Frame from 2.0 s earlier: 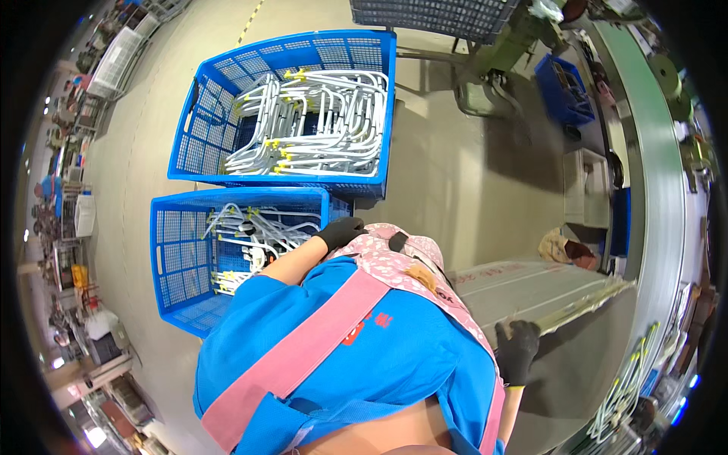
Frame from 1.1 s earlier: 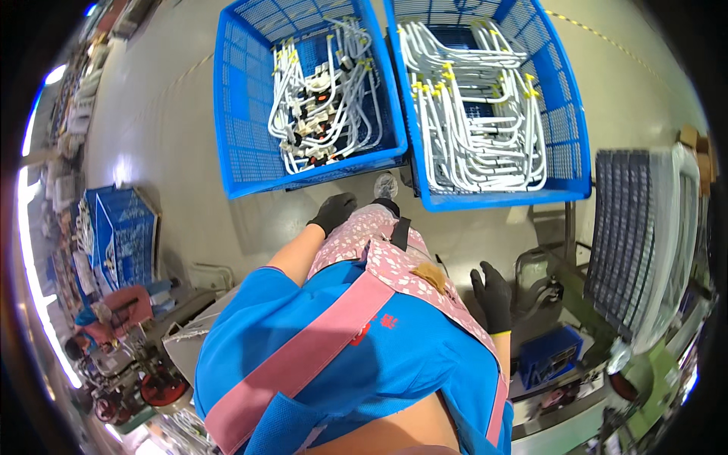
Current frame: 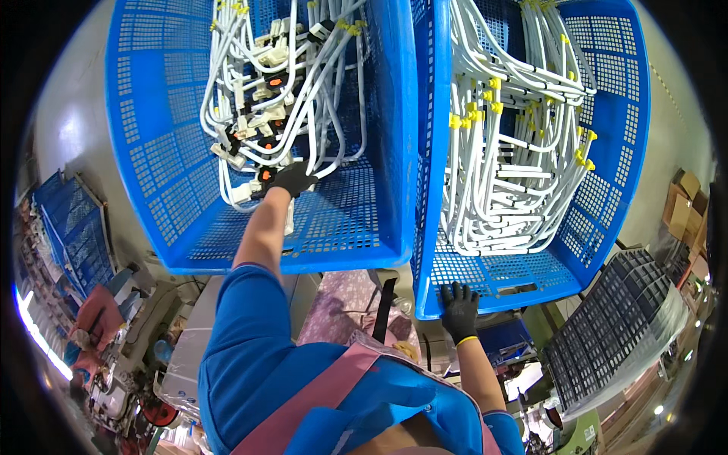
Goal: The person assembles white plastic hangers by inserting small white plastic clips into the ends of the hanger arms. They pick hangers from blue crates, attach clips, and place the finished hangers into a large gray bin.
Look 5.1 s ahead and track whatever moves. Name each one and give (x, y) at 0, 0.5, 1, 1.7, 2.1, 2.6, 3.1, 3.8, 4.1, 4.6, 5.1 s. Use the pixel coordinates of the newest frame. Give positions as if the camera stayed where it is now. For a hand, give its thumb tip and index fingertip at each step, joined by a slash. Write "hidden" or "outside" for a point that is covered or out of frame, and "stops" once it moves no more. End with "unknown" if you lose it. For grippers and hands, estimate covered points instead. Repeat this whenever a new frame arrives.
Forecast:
white tube frame with black and orange clip: (298, 154) (290, 231) (166, 280) (278, 424) (238, 387) outside (475, 454) (482, 416) (467, 406) (456, 405) (461, 402)
plain white U-shaped tube with yellow tips: hidden hidden hidden (445, 221) (494, 257) (508, 416) (456, 426) (448, 398) (462, 387) (457, 385) (466, 382)
left hand: (317, 181)/(311, 170) (273, 178)/(266, 164) (105, 319)/(107, 312) outside (206, 447)/(165, 428) outside outside (485, 427)/(483, 422) (581, 361)/(582, 357) (588, 339)/(591, 333) (588, 347)/(591, 343)
right hand: (447, 307)/(446, 285) (440, 298)/(439, 278) (430, 292)/(430, 281) (447, 247)/(452, 236) (474, 309)/(484, 295) (503, 446)/(508, 445) (467, 450)/(466, 451) (433, 435)/(444, 436) (441, 423)/(445, 420) (452, 415)/(449, 413) (457, 413)/(456, 409)

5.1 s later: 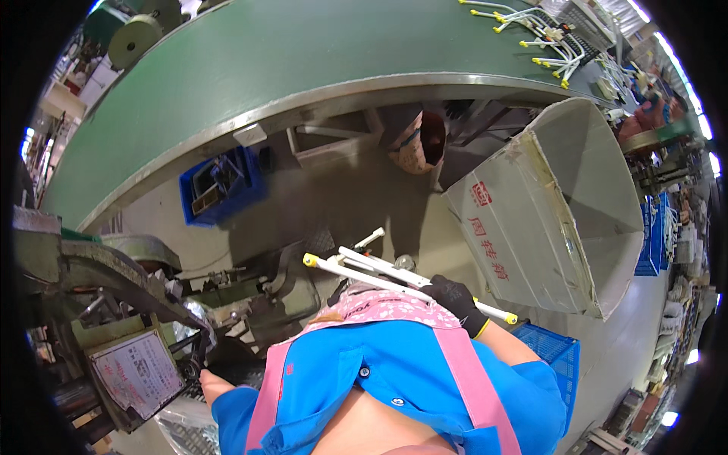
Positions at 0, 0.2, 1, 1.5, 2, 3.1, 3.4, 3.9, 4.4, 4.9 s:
white tube frame with black and orange clip: (381, 262) (388, 252) (423, 47) outside (311, 53) (294, 34) stops
plain white U-shaped tube with yellow tips: (375, 281) (386, 272) (473, 196) (484, 82) (405, 52) (389, 43) stops
brown paper sack with red lining: (417, 143) (417, 143) (417, 143) (417, 143) (417, 143) hidden hidden (429, 149) (489, 70) (459, 32)
left hand: (170, 340)/(168, 342) (174, 341)/(170, 342) (346, 280)/(343, 274) (354, 209)/(354, 207) (322, 171)/(324, 171) (365, 98)/(370, 91) (356, 97)/(363, 89) (377, 98)/(380, 94) (397, 111)/(399, 99) (397, 53)/(393, 36)
right hand: (425, 301)/(420, 297) (436, 295)/(430, 287) (545, 199)/(544, 184) (552, 61)/(561, 43) (352, 63)/(336, 48) (428, 167)/(432, 180) (422, 175)/(420, 186) (423, 169)/(424, 165) (513, 106)/(516, 112) outside

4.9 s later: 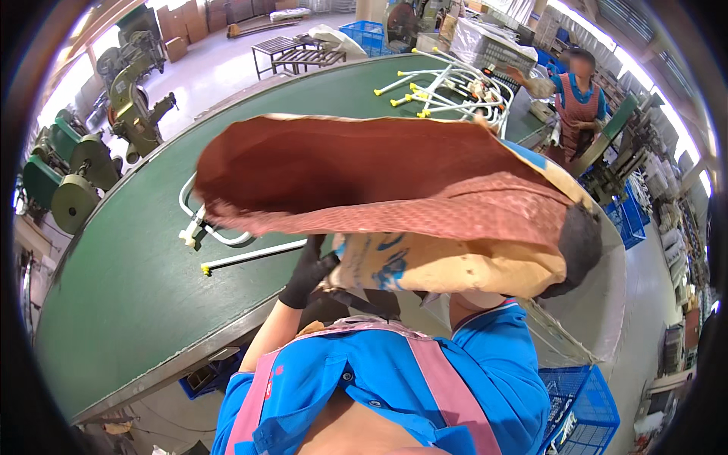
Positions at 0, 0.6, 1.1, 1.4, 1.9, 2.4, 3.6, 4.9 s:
brown paper sack with red lining: (398, 216) (331, 192) (122, 210) (154, 278) (151, 287) (175, 279) (175, 290) (171, 273)
clear plastic bag of metal rivets: hidden hidden hidden hidden hidden (156, 294) (185, 302) (269, 212)
left hand: (336, 259)/(323, 218) (280, 259)/(292, 256) (104, 306)/(113, 305) (142, 332)/(143, 333) (155, 305)/(143, 295) (213, 336)/(210, 334) (155, 289)/(148, 286) (234, 200)/(207, 166)
right hand: (397, 180)/(411, 157) (372, 144)/(374, 123) (195, 119)/(182, 103) (186, 223)/(195, 236) (195, 250)/(204, 260) (200, 230)/(214, 241) (216, 250)/(222, 256) (305, 197)/(275, 213)

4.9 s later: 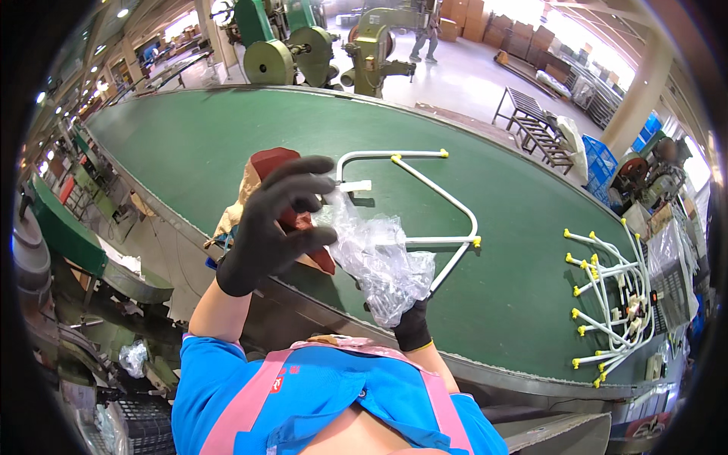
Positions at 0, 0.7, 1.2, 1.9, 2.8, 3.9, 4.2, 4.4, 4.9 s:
clear plastic bag of metal rivets: (381, 259) (409, 275) (410, 286) (417, 318) (440, 322) (429, 333) (430, 336) (431, 341) (408, 362)
left hand: (339, 250)/(343, 199) (373, 297)/(368, 267) (372, 308)/(367, 283) (374, 315)/(363, 296) (381, 307)/(394, 295) (367, 318)/(397, 309) (366, 320)/(388, 315) (363, 326)/(383, 323) (354, 356)/(366, 351)
right hand: (420, 279)/(388, 261) (456, 290)/(427, 266) (456, 297)/(423, 276) (457, 335)/(435, 320) (477, 346)/(455, 327) (467, 343)/(440, 326) (470, 347)/(444, 327) (470, 350)/(444, 331) (452, 368)/(424, 349)

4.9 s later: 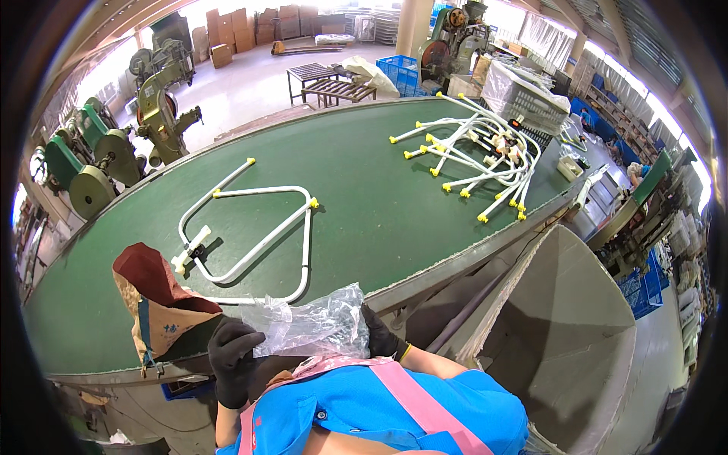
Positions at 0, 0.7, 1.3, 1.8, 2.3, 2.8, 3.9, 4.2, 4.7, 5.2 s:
clear plastic bag of metal rivets: (311, 325) (311, 423) (378, 432) (469, 420) (484, 410) (488, 416) outside hidden hidden hidden
left hand: (262, 351)/(260, 338) (262, 454)/(259, 445) outside outside/(439, 448) outside/(463, 447) outside/(451, 444) outside unknown
right hand: (362, 304)/(330, 309) (365, 397)/(337, 403) (425, 401)/(399, 408) (504, 397)/(471, 396) (497, 386)/(489, 381) (509, 386)/(494, 378) (405, 453)/(361, 448) outside unknown

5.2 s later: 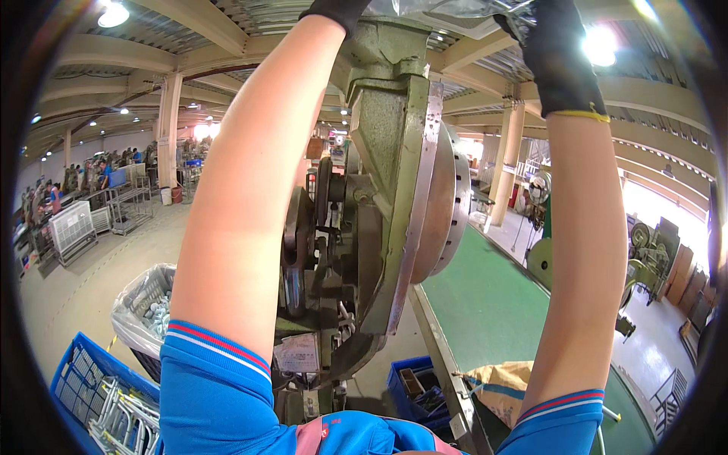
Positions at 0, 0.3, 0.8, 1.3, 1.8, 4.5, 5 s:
clear plastic bag of metal rivets: (455, 11) (442, 11) (425, 3) (427, 3) (428, 1) outside hidden
right hand: outside outside outside outside outside (442, 15)/(438, 12) (486, 298)/(485, 289)

